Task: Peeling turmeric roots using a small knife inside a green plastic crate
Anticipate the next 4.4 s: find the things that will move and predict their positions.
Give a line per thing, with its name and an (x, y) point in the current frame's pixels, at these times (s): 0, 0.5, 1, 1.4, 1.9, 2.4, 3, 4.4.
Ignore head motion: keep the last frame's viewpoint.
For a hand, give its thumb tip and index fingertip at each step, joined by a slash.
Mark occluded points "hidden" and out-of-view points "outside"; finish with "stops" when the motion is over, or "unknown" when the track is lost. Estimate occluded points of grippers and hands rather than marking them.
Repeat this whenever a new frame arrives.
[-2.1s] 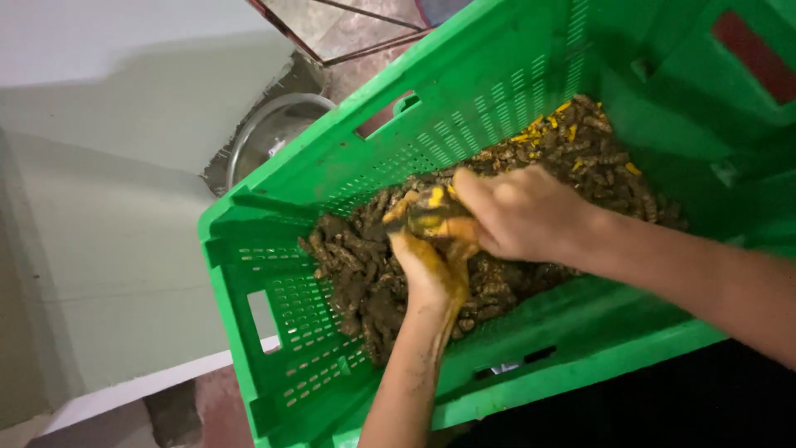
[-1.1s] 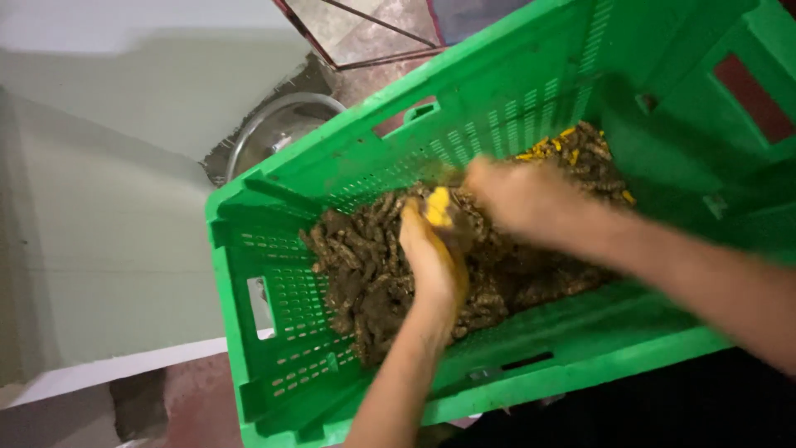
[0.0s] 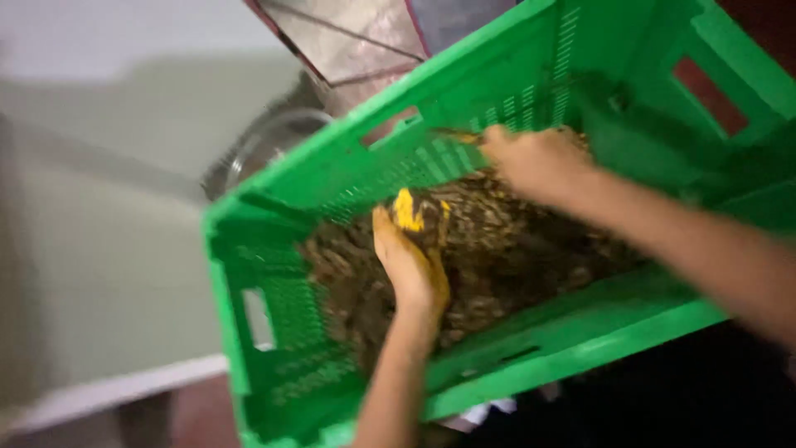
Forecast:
small dark knife: (465, 137) (411, 225) (440, 177) (416, 213) (426, 210) (419, 233) (420, 219) (476, 138)
partly peeled turmeric root: (412, 213) (406, 205) (408, 206) (412, 203) (424, 202) (419, 214) (425, 213) (412, 217)
left hand: (377, 205)/(402, 201) (376, 202)/(408, 195) (374, 192)/(399, 195) (382, 205)/(404, 203) (395, 195)/(418, 188) (395, 206)/(412, 205) (395, 214)/(412, 210) (388, 202)/(408, 208)
right hand: (487, 168)/(489, 153) (436, 234)/(430, 207) (461, 194)/(472, 181) (444, 218)/(435, 200) (452, 213)/(440, 189) (440, 240)/(436, 215) (447, 221)/(453, 201) (492, 166)/(492, 149)

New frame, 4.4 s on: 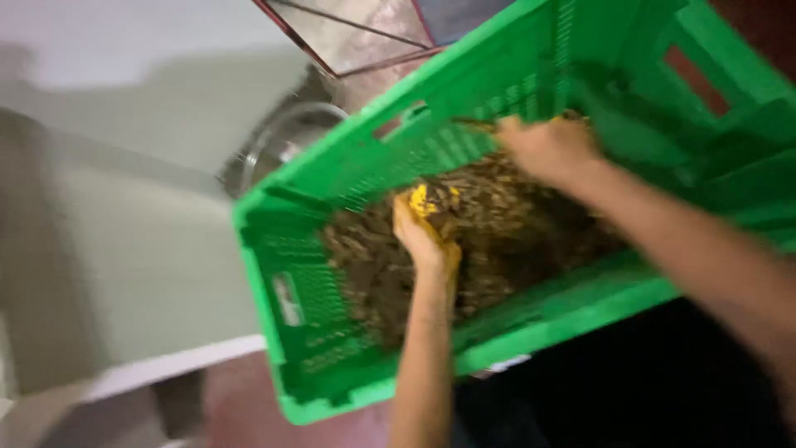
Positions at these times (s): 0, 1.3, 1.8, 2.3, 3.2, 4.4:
small dark knife: (483, 127) (424, 202) (438, 158) (427, 201) (428, 194) (420, 202)
partly peeled turmeric root: (424, 203) (425, 190) (439, 185) (435, 188) (431, 187) (421, 185)
left hand: (401, 189)/(420, 195) (408, 180)/(423, 175) (409, 165)/(435, 165) (418, 182)/(438, 177) (415, 182)/(433, 182) (405, 177)/(424, 179)
right hand: (498, 153)/(498, 137) (443, 212)/(442, 193) (454, 172)/(470, 156) (446, 206)/(459, 194) (451, 200)/(446, 187) (438, 210)/(444, 191)

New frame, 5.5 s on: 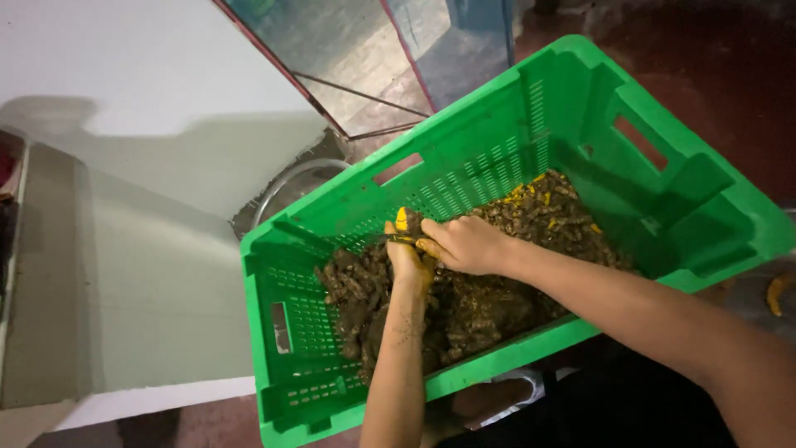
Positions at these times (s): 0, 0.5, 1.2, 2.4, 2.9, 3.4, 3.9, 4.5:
small dark knife: (408, 239) (443, 175) (410, 236) (410, 237) (449, 192) (413, 227) (452, 177) (428, 198)
partly peeled turmeric root: (407, 224) (422, 231) (411, 221) (412, 228) (418, 226) (417, 220) (422, 219) (422, 229)
left hand: (387, 214)/(418, 215) (398, 212)/(421, 221) (393, 218)/(418, 231) (400, 227)/(416, 225) (395, 215)/(424, 222) (400, 213)/(415, 220) (401, 204)/(422, 213) (401, 214)/(416, 219)
right hand: (424, 244)/(419, 225) (455, 185)/(468, 177) (424, 243)/(427, 221) (424, 244)/(434, 225) (466, 205)/(473, 190) (427, 234)/(435, 220) (466, 194)/(482, 185) (443, 214)/(451, 199)

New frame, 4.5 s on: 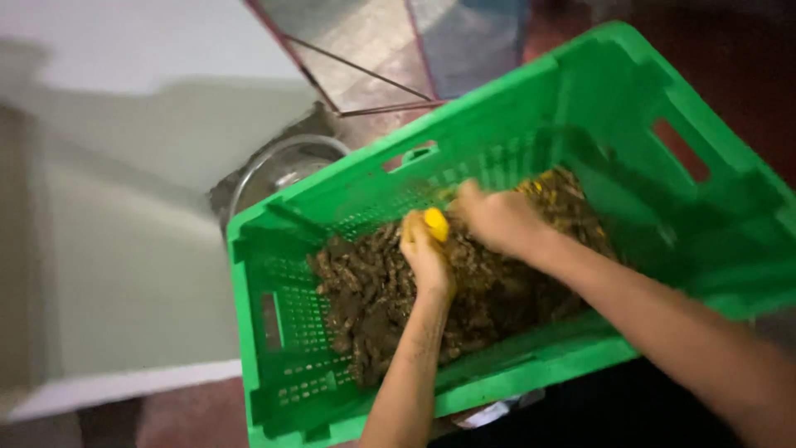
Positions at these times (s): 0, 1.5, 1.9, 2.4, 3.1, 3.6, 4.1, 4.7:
small dark knife: (448, 194) (422, 232) (430, 235) (489, 193) (434, 230) (442, 230) (504, 155) (421, 238)
partly peeled turmeric root: (437, 227) (421, 220) (430, 226) (421, 225) (425, 218) (429, 221) (406, 229) (428, 218)
left hand: (416, 209)/(431, 215) (405, 213)/(423, 212) (404, 222)/(423, 221) (401, 212)/(427, 218) (413, 215)/(422, 220) (413, 228)/(420, 231) (400, 224)/(413, 228) (408, 207)/(424, 207)
right hand: (464, 214)/(472, 198) (437, 243)/(449, 232) (442, 241)/(458, 224) (503, 198)/(518, 199) (450, 238)/(460, 220) (455, 237)/(471, 223) (509, 169)/(527, 171) (440, 249)/(451, 231)

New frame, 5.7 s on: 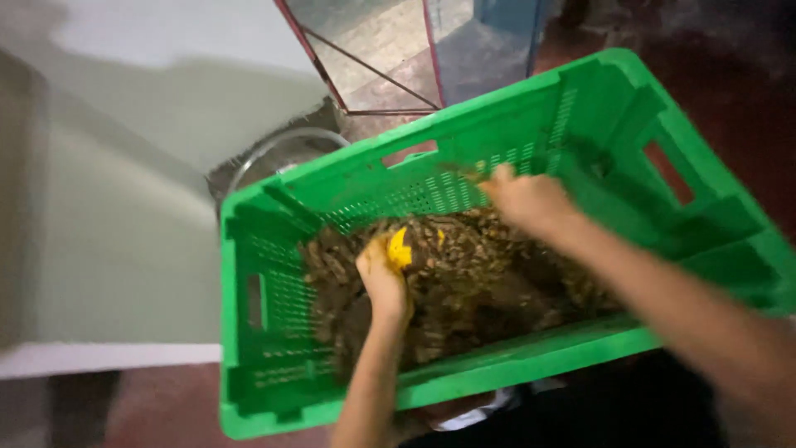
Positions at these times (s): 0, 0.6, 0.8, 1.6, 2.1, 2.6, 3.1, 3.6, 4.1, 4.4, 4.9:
small dark knife: (470, 174) (411, 242) (431, 230) (453, 202) (422, 242) (429, 226) (456, 179) (405, 242) (406, 239) (440, 204) (401, 235)
partly peeled turmeric root: (404, 249) (415, 231) (417, 239) (421, 237) (420, 235) (421, 234) (429, 225) (401, 231) (404, 234) (397, 236) (396, 227)
left hand: (387, 227)/(404, 228) (396, 218)/(411, 225) (401, 219)/(416, 229) (399, 226)/(414, 226) (400, 228)/(415, 230) (401, 221)/(416, 227) (422, 212)/(426, 218) (401, 217)/(418, 217) (393, 232)/(411, 231) (379, 236)/(398, 237) (373, 213)/(402, 213)
right hand: (479, 193)/(497, 191) (427, 249)/(442, 234) (443, 230)/(461, 216) (464, 214)/(481, 210) (443, 250)/(443, 222) (447, 236)/(455, 216) (464, 197)/(485, 199) (423, 255)/(431, 241) (425, 247)/(435, 230) (458, 228)/(467, 219) (426, 247)/(429, 226)

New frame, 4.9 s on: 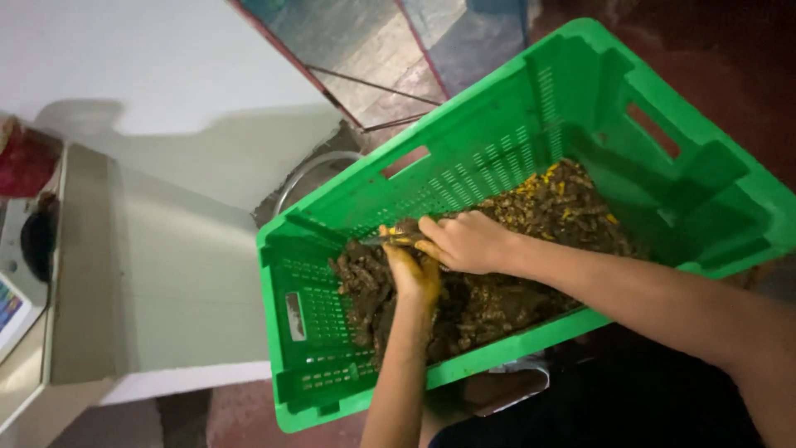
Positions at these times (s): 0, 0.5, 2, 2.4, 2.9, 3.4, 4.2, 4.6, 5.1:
small dark knife: (400, 239) (412, 229) (412, 211) (418, 230) (420, 221) (388, 215) (388, 206) (406, 203) (412, 220)
partly peeled turmeric root: (404, 231) (413, 216) (413, 214) (415, 220) (408, 214) (396, 206) (399, 211) (404, 209) (412, 215)
left hand: (380, 223)/(408, 218) (395, 214)/(411, 205) (392, 214)/(413, 210) (395, 208)/(420, 212) (386, 219)/(404, 211) (372, 206)/(401, 198) (375, 209)/(391, 212) (385, 201)/(405, 202) (394, 200)/(416, 209)
right hand: (423, 245)/(426, 226) (432, 239)/(436, 218) (430, 225)/(443, 205) (427, 233)/(433, 203) (416, 222)/(432, 203) (404, 229)/(409, 196) (401, 218)/(404, 206) (409, 198)/(418, 207) (446, 213)/(454, 214)

